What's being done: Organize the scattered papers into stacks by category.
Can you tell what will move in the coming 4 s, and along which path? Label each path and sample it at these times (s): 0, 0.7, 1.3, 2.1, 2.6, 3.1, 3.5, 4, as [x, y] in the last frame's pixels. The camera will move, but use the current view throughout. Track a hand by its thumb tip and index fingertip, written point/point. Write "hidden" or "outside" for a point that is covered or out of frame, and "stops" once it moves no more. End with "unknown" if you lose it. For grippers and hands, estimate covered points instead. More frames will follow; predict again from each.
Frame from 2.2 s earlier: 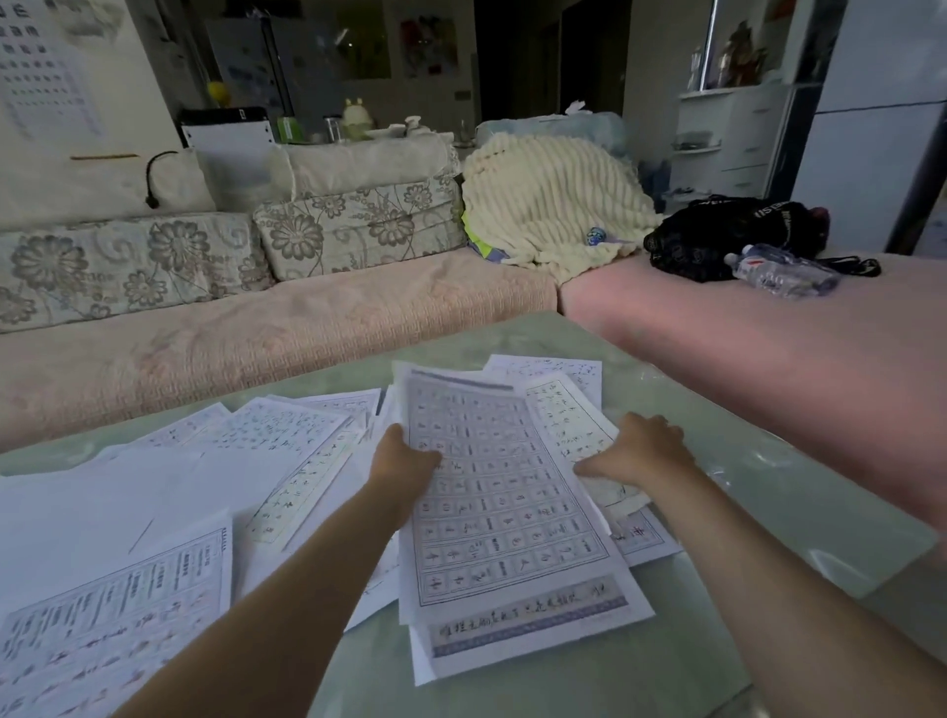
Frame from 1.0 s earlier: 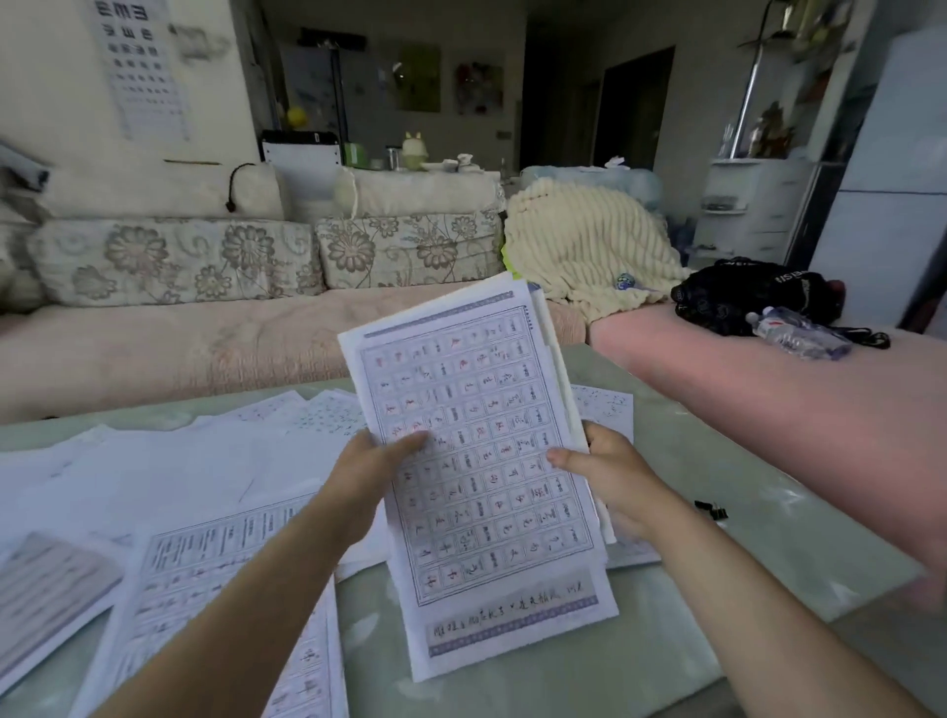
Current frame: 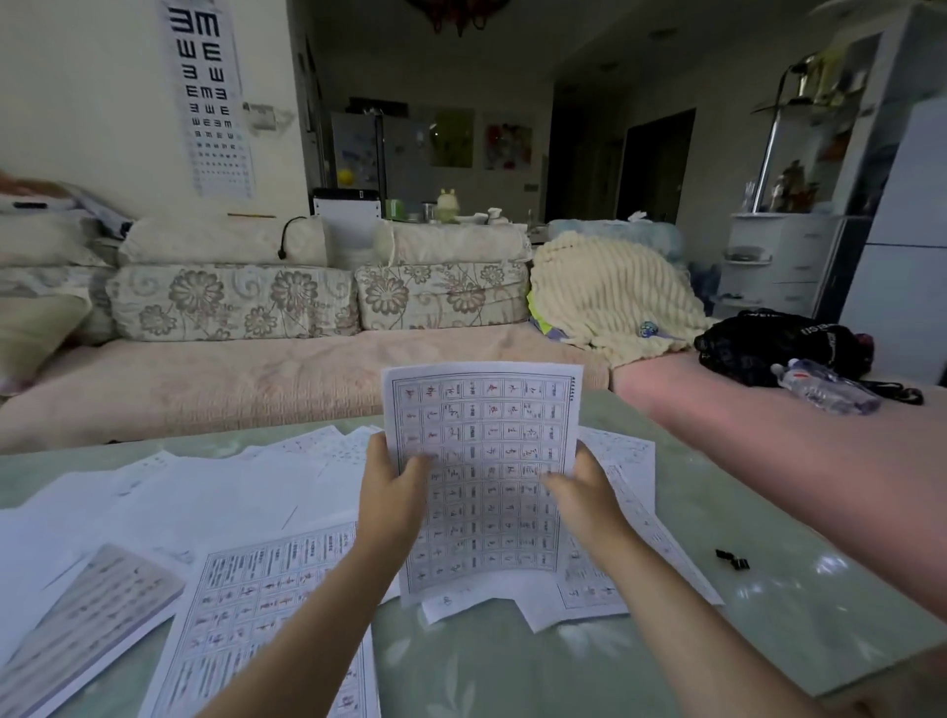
bundle of grid calligraphy sheets: [482, 477] [344, 576] [293, 643] [246, 585] stops
bundle of worksheets with red characters: [629, 540] [629, 540] [629, 540] [600, 533] [579, 515] [543, 490] [606, 509] [588, 500]
left hand: [422, 454]/[419, 439] [250, 544]/[255, 548] [187, 623]/[166, 642] [512, 517]/[496, 492] [532, 498]/[516, 506] [497, 485]/[495, 475] [516, 477]/[504, 461] [541, 468]/[533, 474]
right hand: [542, 474]/[534, 439] [411, 545]/[407, 529] [342, 595]/[349, 593] [605, 533]/[641, 508] [593, 524]/[642, 507] [585, 489]/[612, 468] [659, 506]/[655, 501] [637, 495]/[641, 493]

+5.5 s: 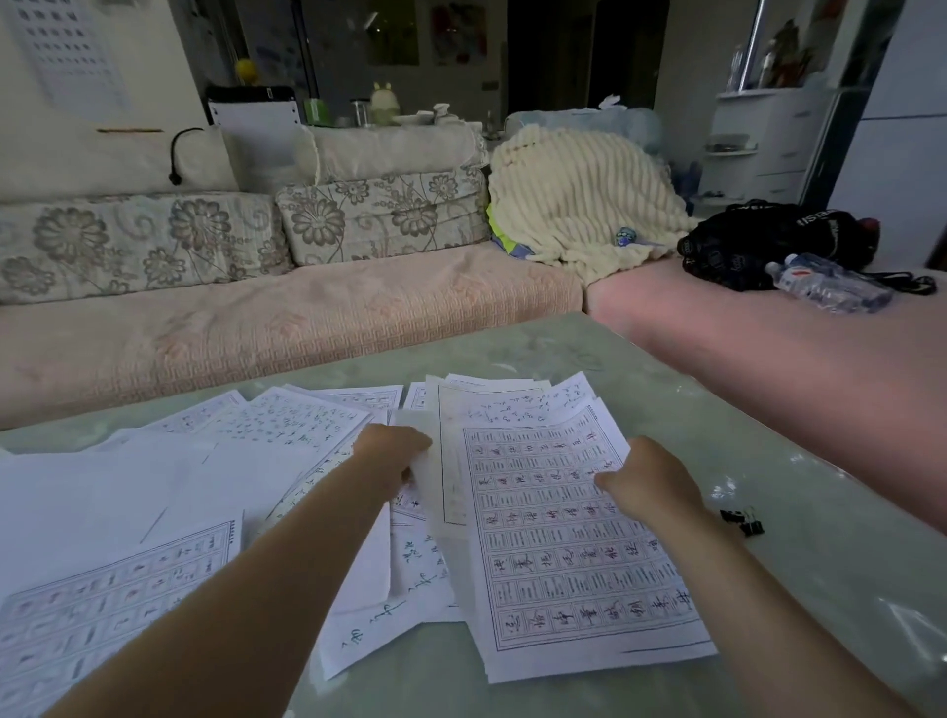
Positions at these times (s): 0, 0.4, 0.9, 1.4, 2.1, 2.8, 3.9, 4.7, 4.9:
bundle of worksheets with red characters: [570, 533] [554, 518] [477, 549] [432, 539] [391, 485] [371, 498] [333, 505] outside outside
left hand: [427, 444]/[411, 443] [408, 456]/[406, 463] [395, 481]/[394, 461] [342, 468]/[338, 439] [278, 370]/[213, 339] [154, 257]/[158, 268] [180, 478]/[199, 469] outside outside
right hand: [596, 475]/[612, 466] [589, 452]/[589, 440] [513, 473]/[514, 457] [465, 464]/[474, 436] [451, 401]/[472, 364] [447, 460]/[436, 413] [417, 495]/[416, 442] [174, 677]/[218, 638] [177, 674]/[177, 679]

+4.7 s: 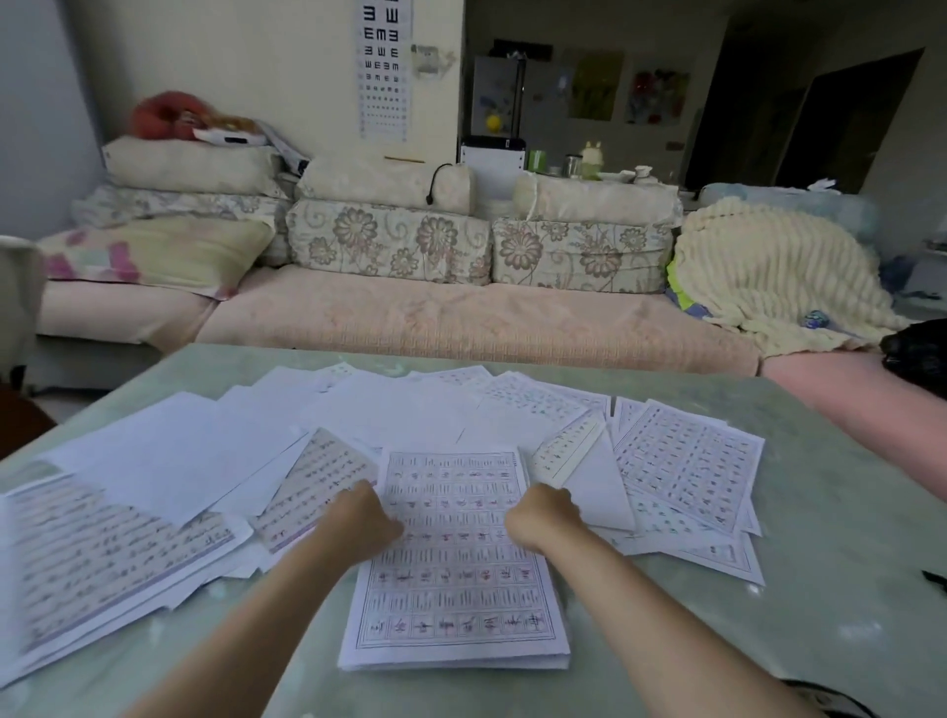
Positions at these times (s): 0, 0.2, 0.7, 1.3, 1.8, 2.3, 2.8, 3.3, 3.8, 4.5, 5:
bundle of worksheets with red characters: [454, 548] [457, 551] [456, 492] stops
bundle of two-column character worksheets: [688, 462] [688, 462] [688, 462] [678, 453] [717, 470] [712, 497] [708, 513] [721, 518] [720, 532] [713, 535] [720, 506]
sheet with green handwriting: [666, 521] [666, 521] [666, 521] [666, 521] [666, 521] [686, 541] [695, 571] [693, 594] [684, 605] stops
left hand: [396, 524]/[369, 492] [408, 518]/[378, 484] [596, 485]/[591, 457] [687, 498]/[675, 463] [711, 496]/[715, 491] [680, 476]/[667, 478] [711, 527]/[677, 467] [679, 485]/[646, 449] [677, 465]/[647, 461] [722, 460]/[703, 450] [695, 445]/[700, 436]
right hand: [517, 518]/[528, 510] [526, 515]/[522, 519] [669, 500]/[672, 468] [718, 495]/[719, 503] [775, 466]/[765, 470] [797, 510]/[794, 502] [780, 501]/[796, 504] [804, 531]/[799, 513] [806, 533]/[835, 497] [777, 517]/[782, 492] [807, 490]/[810, 481]

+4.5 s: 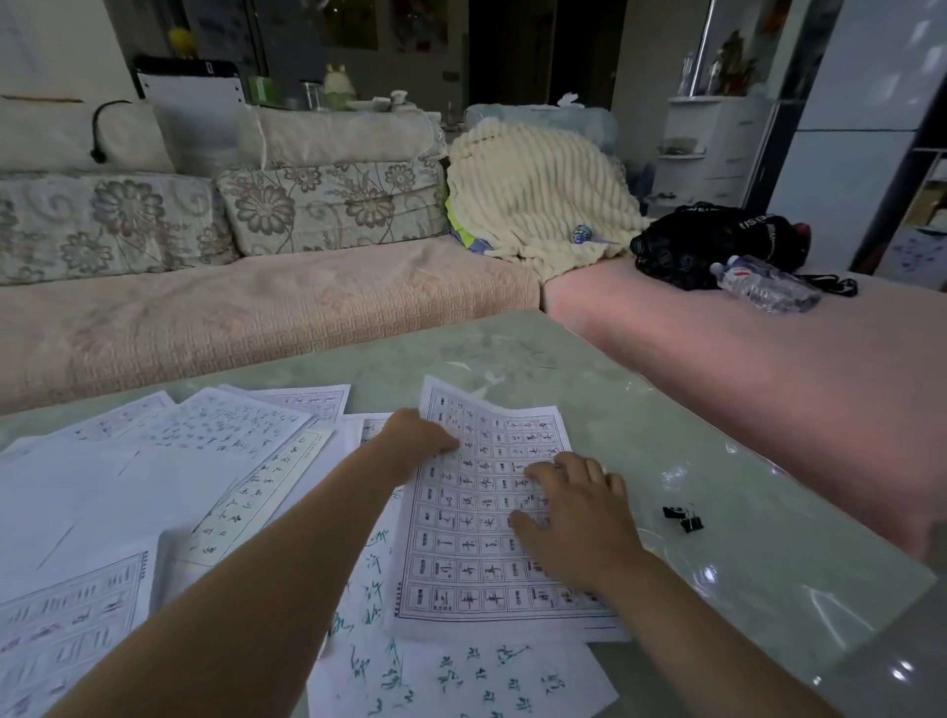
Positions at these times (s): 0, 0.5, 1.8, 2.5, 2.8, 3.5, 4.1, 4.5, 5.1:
bundle of two-column character worksheets: [488, 518] [483, 492] [531, 522] [516, 554] [525, 536] [402, 446] [304, 458] outside outside
sheet with green handwriting: [436, 651] [436, 651] [395, 595] [383, 574] [406, 564] hidden hidden hidden hidden
left hand: [458, 444]/[438, 437] [407, 445]/[416, 428] [416, 493]/[419, 433] [409, 448]/[435, 426] [387, 452]/[401, 465] [315, 398]/[298, 359] [204, 446]/[206, 422] outside outside
right hand: [514, 507]/[526, 462] [538, 463]/[536, 453] [574, 482]/[564, 471] [554, 510]/[545, 475] [565, 488]/[564, 463] [507, 420]/[498, 391] [405, 457]/[408, 413] [152, 637]/[126, 623] outside/[112, 703]

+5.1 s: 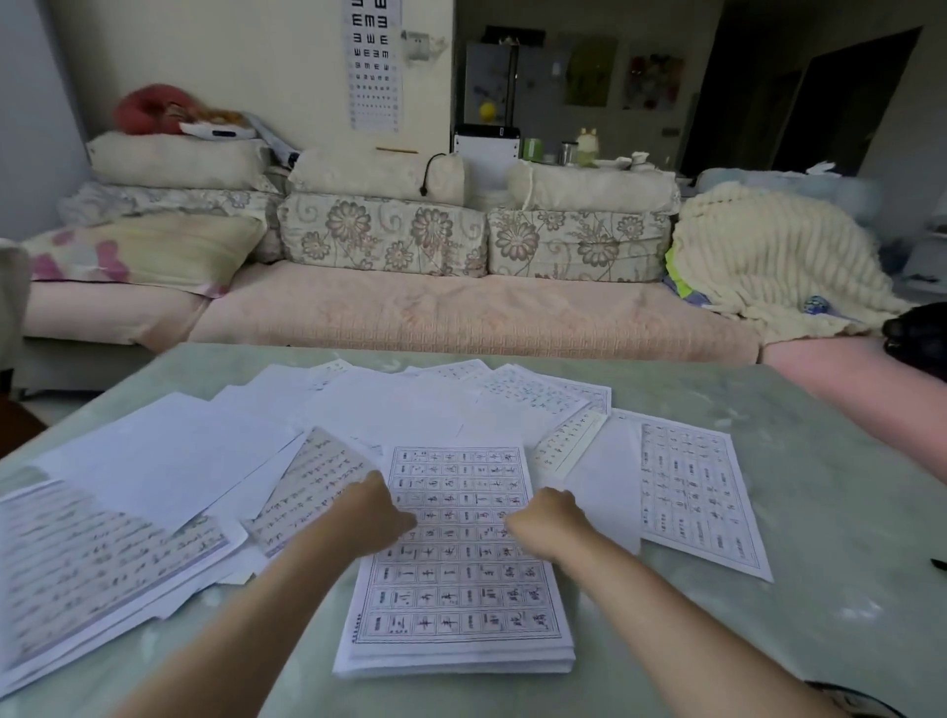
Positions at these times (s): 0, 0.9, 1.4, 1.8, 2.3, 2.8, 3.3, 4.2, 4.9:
bundle of two-column character worksheets: [457, 545] [468, 501] stops
blank sheet paired with grid worksheet: [651, 486] [692, 466] [728, 467] [762, 465] [761, 511] [735, 493] [910, 622] stops
bundle of blank-backed sheets: [496, 415] [496, 415] [496, 415] [496, 415] [496, 415] [511, 417] [561, 439] [669, 538] [654, 550]
cream calligraphy sheet: [567, 441] [567, 441] [567, 441] [567, 441] [567, 441] [602, 430] [670, 443] [793, 610] [798, 631]
left hand: [411, 514]/[378, 483] [632, 546]/[620, 488] [650, 464]/[637, 483] [667, 507]/[686, 495] [757, 566]/[751, 523] [579, 450]/[571, 429] [627, 443]/[643, 440] [677, 541]/[681, 514] [593, 454]/[598, 433]
right hand: [513, 520]/[526, 519] [651, 523]/[640, 488] [696, 549]/[692, 499] [730, 501]/[735, 489] [771, 533]/[777, 530] [775, 518]/[770, 518] [696, 467]/[688, 468] [797, 504]/[841, 465] [708, 516]/[728, 486]

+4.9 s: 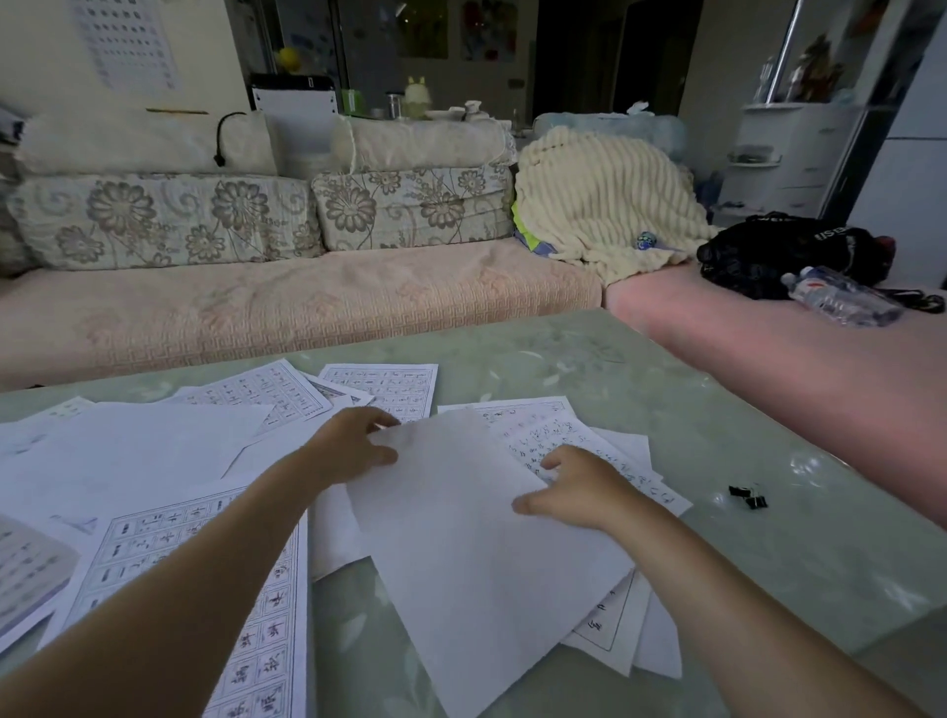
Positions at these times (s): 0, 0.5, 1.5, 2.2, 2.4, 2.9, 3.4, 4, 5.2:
blank sheet paired with grid worksheet: [658, 637] [658, 637] [658, 637] [658, 637] [658, 637] [658, 637] [658, 637] [619, 701] hidden
bundle of blank-backed sheets: [481, 548] [564, 541] [514, 539] [424, 520] [426, 512] [464, 504] [528, 526] [530, 529] [490, 420]
cream calligraphy sheet: [610, 614] hidden hidden [577, 562] [573, 571] [602, 483] [646, 500] [628, 490] [494, 248]
left hand: [392, 459]/[398, 431] [467, 399]/[461, 363] [466, 484]/[455, 491] [348, 490]/[354, 466] [359, 483]/[357, 459] [403, 488]/[403, 476] [492, 502]/[455, 458] [468, 481]/[443, 479] [451, 384]/[435, 373]
right hand: [511, 508]/[541, 460] [609, 478]/[624, 481] [573, 466]/[591, 446] [524, 518]/[568, 479] [532, 521]/[569, 461] [603, 483]/[594, 478] [618, 513]/[630, 509] [601, 489]/[619, 479] [567, 419]/[572, 392]

